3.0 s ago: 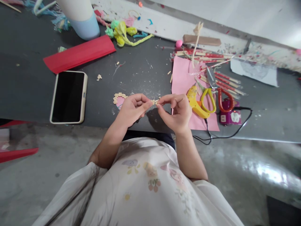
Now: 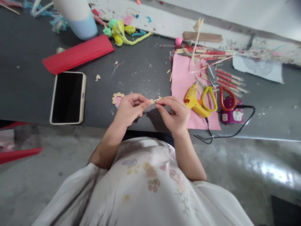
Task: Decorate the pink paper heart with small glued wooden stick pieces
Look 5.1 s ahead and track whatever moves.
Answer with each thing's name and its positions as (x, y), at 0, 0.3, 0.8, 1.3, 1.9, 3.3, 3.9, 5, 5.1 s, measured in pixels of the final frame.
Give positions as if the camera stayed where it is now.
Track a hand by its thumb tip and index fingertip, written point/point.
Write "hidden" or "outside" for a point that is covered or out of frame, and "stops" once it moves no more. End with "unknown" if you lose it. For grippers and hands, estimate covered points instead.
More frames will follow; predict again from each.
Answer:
small glued cluster of wooden stick pieces: (152, 101) (153, 103) (154, 105) (154, 106) (154, 107) (155, 109) (147, 101) (141, 92) (144, 97)
left hand: (155, 101)/(147, 105) (156, 106)/(149, 106) (156, 107)/(151, 107) (156, 106)/(151, 107) (158, 107)/(150, 110) (156, 108)/(152, 111) (148, 100)/(141, 104) (141, 92)/(137, 95) (144, 96)/(140, 99)
right hand: (158, 105)/(155, 103) (157, 105)/(154, 101) (155, 107)/(153, 104) (154, 108)/(154, 106) (155, 109)/(155, 108) (157, 111)/(153, 107) (179, 108)/(176, 104) (195, 114)/(194, 110) (197, 115)/(195, 113)

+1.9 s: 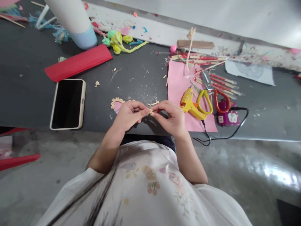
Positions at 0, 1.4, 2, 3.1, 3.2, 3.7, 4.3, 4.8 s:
small glued cluster of wooden stick pieces: (151, 111) (152, 113) (144, 105) (137, 98) (140, 102) (156, 140) (152, 135) (151, 135)
left hand: (155, 111)/(148, 114) (153, 112)/(149, 115) (145, 105)/(139, 108) (138, 97)/(134, 101) (141, 101)/(137, 104) (156, 140)/(152, 141) (152, 134)/(148, 135) (151, 134)/(147, 135)
right hand: (152, 113)/(152, 112) (154, 115)/(150, 111) (175, 112)/(172, 108) (191, 117)/(190, 113) (193, 118)/(191, 116) (177, 121)/(173, 119) (163, 118)/(158, 115) (166, 117)/(162, 110)

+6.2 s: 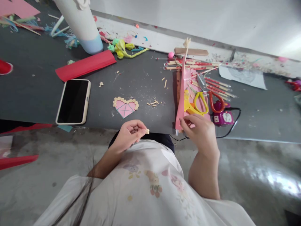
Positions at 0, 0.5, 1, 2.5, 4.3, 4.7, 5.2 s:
small glued cluster of wooden stick pieces: (148, 131) (150, 122) (158, 108) (157, 112) (157, 113) (152, 105) (152, 104)
pink paper sheet: (183, 92) (184, 94) (185, 93) (177, 89) stops
left hand: (148, 129)/(144, 132) (148, 123)/(146, 123) (158, 109)/(155, 110) (157, 111)/(153, 112) (158, 113)/(155, 115) (153, 103)/(149, 108) (153, 102)/(148, 106)
right hand: (182, 119)/(183, 124) (183, 119)/(184, 124) (183, 119)/(183, 124) (178, 78)/(172, 76) (169, 66)/(174, 67) (166, 81)/(166, 83) (162, 107)/(161, 109)

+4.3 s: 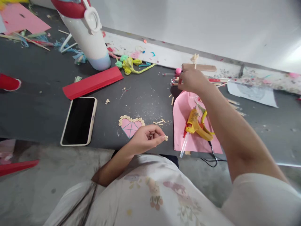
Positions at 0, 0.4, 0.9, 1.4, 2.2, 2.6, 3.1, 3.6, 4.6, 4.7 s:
small glued cluster of wooden stick pieces: (166, 138) (161, 129) stops
yellow hot glue gun: (193, 123) (193, 123) (193, 123) (193, 123) (193, 123) (196, 125) (215, 131) (220, 146) (199, 150) (199, 150)
left hand: (167, 138)/(163, 139) (162, 128)/(157, 130) (162, 126)/(157, 128) (164, 128)/(158, 129) stops
right hand: (177, 83)/(183, 83) (176, 103)/(176, 104) (170, 128)/(169, 129) (186, 134)/(184, 134) (199, 134)/(202, 125) (198, 131)/(198, 124) (209, 141)/(213, 126) (206, 149)/(202, 149) (191, 156)/(182, 151) (192, 157)/(183, 152)

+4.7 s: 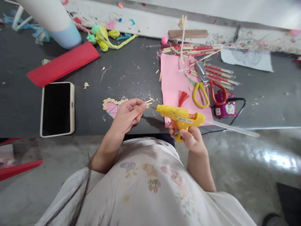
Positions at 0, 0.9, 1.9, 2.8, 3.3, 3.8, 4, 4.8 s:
yellow hot glue gun: (181, 117) (182, 117) (181, 95) (177, 93) stops
tiny wooden stick piece: hidden hidden hidden (153, 104) (160, 104) (163, 110) (162, 110) (169, 100)
right hand: (180, 129)/(172, 127) (180, 130)/(172, 129) (186, 104)/(187, 92) (154, 105)/(153, 107) (158, 105)/(159, 104) (160, 111)/(162, 111) (159, 112)/(161, 110) (167, 101)/(169, 101)

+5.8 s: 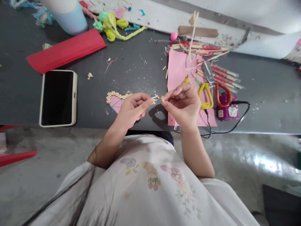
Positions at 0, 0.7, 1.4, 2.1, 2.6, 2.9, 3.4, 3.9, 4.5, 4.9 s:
small glued cluster of wooden stick pieces: (154, 101) (154, 101) (154, 102) (155, 104) (155, 105) (155, 105) (155, 106) (155, 107) stops
tiny wooden stick piece: (163, 99) (157, 101) (157, 102) hidden hidden hidden hidden hidden hidden hidden
left hand: (156, 100)/(150, 103) (156, 100)/(149, 105) (156, 101)/(149, 105) (157, 103)/(150, 108) (158, 106)/(149, 108) (158, 105)/(149, 108) (159, 105)/(150, 109) (159, 106)/(149, 109) stops
right hand: (162, 102)/(175, 97) (161, 103)/(162, 102) (159, 103)/(157, 104) (158, 103)/(156, 104) (158, 106)/(155, 105) (157, 105)/(155, 106) (157, 106)/(154, 105) (156, 106)/(154, 106) (155, 108)/(155, 105) (157, 109)/(156, 105)

